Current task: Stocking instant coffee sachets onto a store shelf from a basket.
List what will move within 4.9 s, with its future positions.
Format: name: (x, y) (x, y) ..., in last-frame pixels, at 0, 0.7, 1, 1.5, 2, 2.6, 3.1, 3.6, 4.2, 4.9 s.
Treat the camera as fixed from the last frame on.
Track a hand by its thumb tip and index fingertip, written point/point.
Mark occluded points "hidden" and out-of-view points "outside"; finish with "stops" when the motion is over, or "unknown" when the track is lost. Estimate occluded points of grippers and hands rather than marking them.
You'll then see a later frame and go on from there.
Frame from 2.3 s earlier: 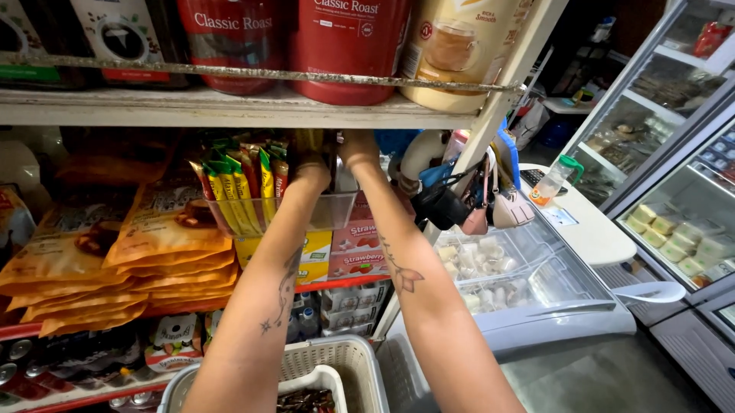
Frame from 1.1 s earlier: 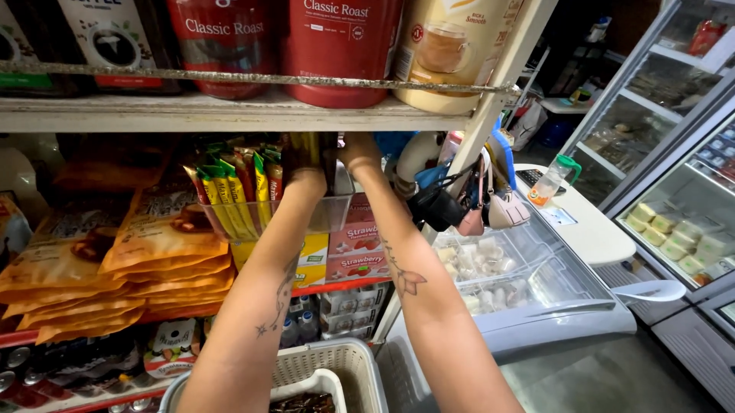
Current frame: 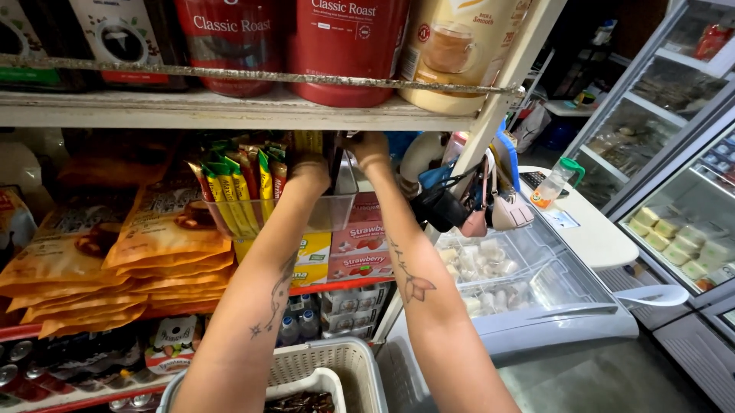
dark brown coffee sachets: (336, 157) (278, 147) (278, 147) (278, 147) (278, 147) (278, 147) (278, 147) hidden hidden hidden
red coffee sachet bunch: hidden hidden hidden hidden outside (258, 395) (283, 341) (334, 133) (317, 118) (320, 128)
left hand: (322, 172)/(316, 166) (258, 351)/(263, 342) outside outside outside (257, 392)/(254, 393) (279, 343)/(276, 327) (334, 154)/(330, 131) (326, 113)/(311, 122) (324, 119)/(315, 132)
right hand: (334, 143)/(351, 131) (310, 335)/(296, 324) (294, 409)/(291, 405) outside outside (286, 412)/(292, 396) (290, 347)/(292, 324) (340, 147)/(346, 140) (311, 132)/(305, 121) (315, 164)/(313, 148)

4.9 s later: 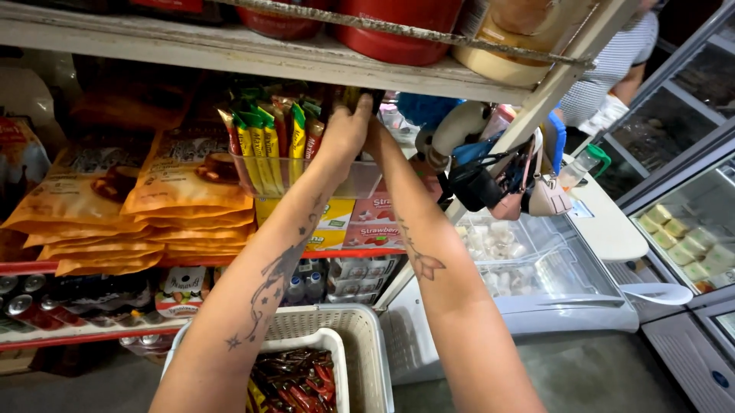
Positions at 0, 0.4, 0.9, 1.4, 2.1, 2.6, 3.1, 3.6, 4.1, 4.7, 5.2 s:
red coffee sachet bunch: hidden hidden hidden (302, 385) (299, 376) (304, 341) (409, 108) (389, 82) (361, 73) stops
left hand: (365, 95)/(351, 105) (372, 134)/(349, 112) (265, 382)/(263, 386) outside (291, 382)/(287, 395) (303, 349)/(294, 337) (404, 131)/(381, 81) (392, 63)/(397, 86) (373, 63)/(385, 87) (378, 65)/(371, 89) (379, 71)/(384, 95)
right hand: (342, 133)/(341, 117) (347, 142)/(347, 122) (310, 349)/(307, 348) (310, 396)/(311, 388) (316, 389)/(320, 390) (311, 342)/(310, 328) (417, 114)/(422, 104) (375, 64)/(377, 64) (369, 91)/(373, 68) (377, 75)/(381, 64) (380, 58)/(376, 54)

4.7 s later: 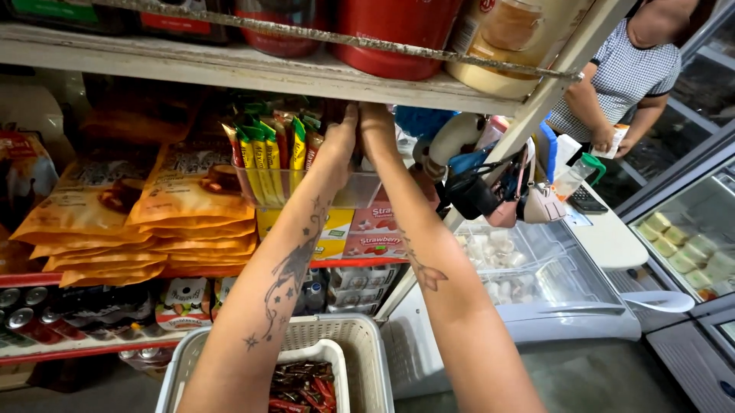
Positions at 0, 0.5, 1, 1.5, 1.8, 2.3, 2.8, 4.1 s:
red coffee sachet bunch: (338, 112) (338, 113) (334, 116) (333, 114) (331, 116) hidden hidden (337, 136)
left hand: (351, 104)/(349, 122) (353, 108)/(361, 127) (348, 107)/(359, 124) (367, 132)/(362, 125) (361, 131)/(359, 128) (350, 112)/(353, 131) (358, 142)/(356, 137) (367, 108)/(353, 126)
right hand: (354, 109)/(359, 99) (354, 95)/(353, 91) (365, 91)/(355, 92) (355, 149)/(355, 141) (345, 160)/(348, 144) (350, 154)/(352, 146) (345, 157)/(349, 145) (361, 145)/(357, 136)

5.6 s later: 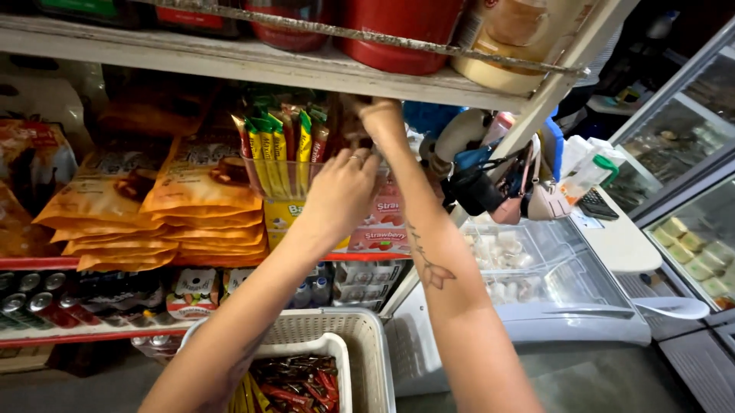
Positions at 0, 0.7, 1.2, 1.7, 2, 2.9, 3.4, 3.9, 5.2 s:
yellow sachet with green tip: hidden hidden hidden hidden hidden (266, 358) (298, 328) (429, 107) hidden
left hand: (373, 182)/(373, 158) (360, 161)/(357, 163) (358, 198)/(354, 187) outside/(261, 411) outside (262, 366)/(251, 370) (292, 343)/(288, 332) (416, 148)/(410, 82) (369, 73)/(380, 85)
right hand: (344, 107)/(356, 100) (355, 112)/(354, 91) (360, 146)/(352, 129) (297, 365)/(293, 366) (288, 389)/(288, 392) (280, 373)/(280, 378) (296, 334)/(297, 332) (433, 124)/(441, 106) (369, 84)/(360, 88)

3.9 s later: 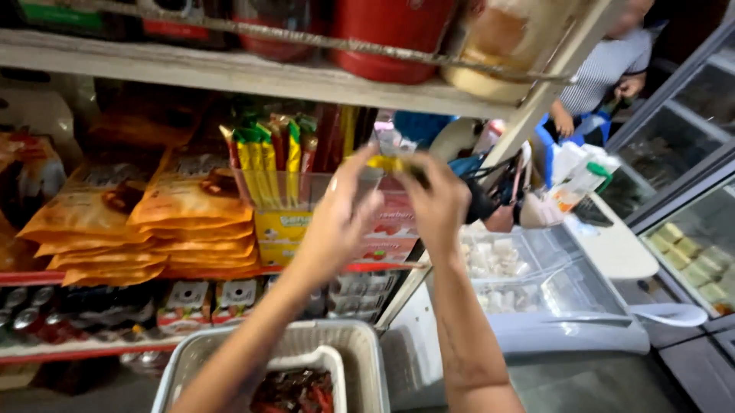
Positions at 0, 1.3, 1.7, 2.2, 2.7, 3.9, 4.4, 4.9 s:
left hand: (377, 196)/(370, 147) (349, 120)/(360, 128) (348, 118)/(357, 125) (348, 117)/(361, 120) (347, 120)/(354, 128) (260, 392)/(259, 389) outside outside
right hand: (394, 173)/(400, 159) (352, 124)/(345, 127) (351, 142)/(350, 138) (353, 137)/(350, 130) (348, 164)/(346, 163) (314, 365)/(305, 362) (303, 408)/(301, 394) (293, 407)/(298, 396)

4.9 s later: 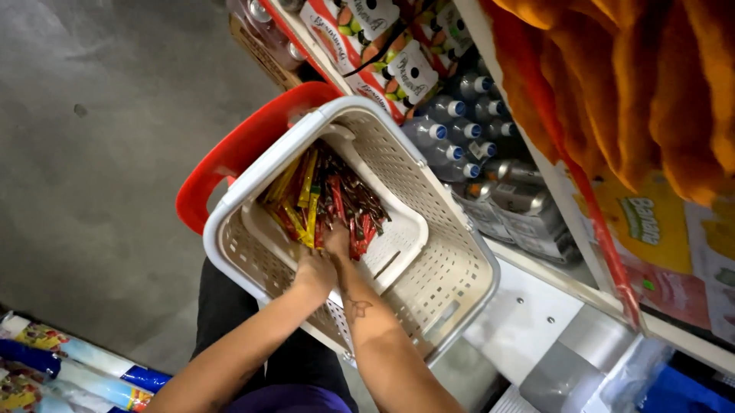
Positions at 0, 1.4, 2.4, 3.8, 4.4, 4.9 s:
brown and red coffee sachets: (326, 227) outside outside outside outside outside
left hand: (319, 284)/(322, 258) (521, 412)/(527, 386) outside outside outside outside
right hand: (321, 226)/(331, 219) outside outside outside outside outside

